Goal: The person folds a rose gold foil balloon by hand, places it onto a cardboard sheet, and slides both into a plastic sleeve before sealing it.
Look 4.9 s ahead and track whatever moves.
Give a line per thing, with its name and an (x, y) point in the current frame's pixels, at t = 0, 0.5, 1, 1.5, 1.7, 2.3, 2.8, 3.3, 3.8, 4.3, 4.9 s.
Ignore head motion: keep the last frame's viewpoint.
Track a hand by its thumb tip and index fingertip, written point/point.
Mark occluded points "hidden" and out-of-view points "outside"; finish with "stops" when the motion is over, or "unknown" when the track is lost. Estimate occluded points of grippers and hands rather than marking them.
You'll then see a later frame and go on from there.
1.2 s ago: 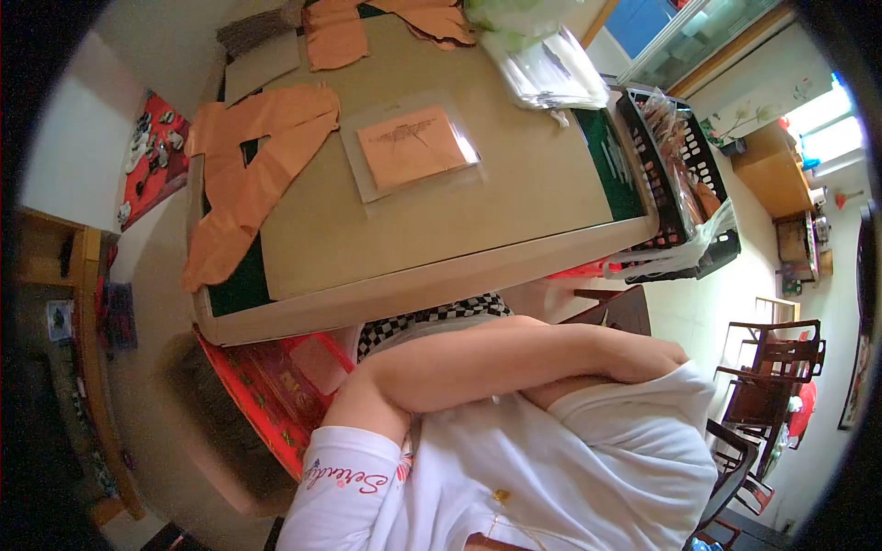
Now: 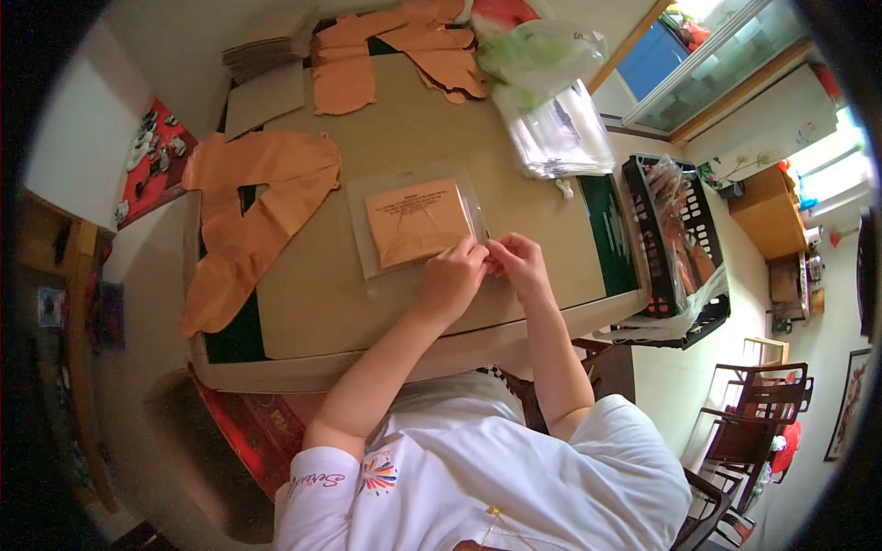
left hand: (486, 264)/(482, 256) (485, 265)/(480, 261) (471, 271)/(466, 270) (479, 264)/(476, 260) (472, 269)/(468, 267) (475, 268)/(472, 264) (476, 266)/(472, 262) (473, 266)/(468, 265) (478, 266)/(476, 261) (451, 274)/(444, 280) (469, 264)/(463, 265)

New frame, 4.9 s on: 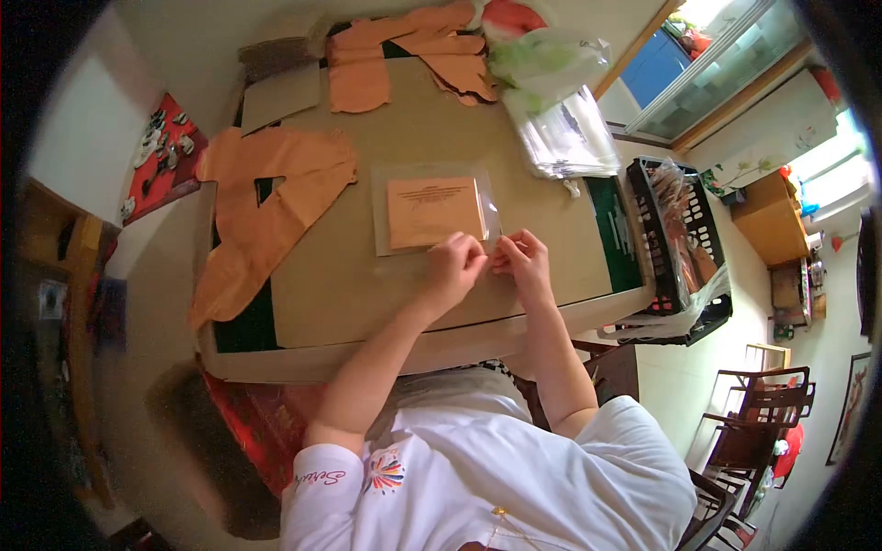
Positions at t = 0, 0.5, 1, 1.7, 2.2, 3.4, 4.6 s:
left hand: (483, 256)/(477, 257) (144, 225)/(153, 223) (192, 246)/(195, 251) (189, 252)/(192, 258) (127, 224)/(135, 221) (417, 294)/(417, 254) (398, 252)/(397, 245)
right hand: (502, 237)/(500, 244) (498, 239)/(499, 247) (500, 241)/(501, 249) (496, 241)/(498, 249) (498, 242)/(500, 250) (503, 255)/(499, 247) (506, 229)/(506, 213)

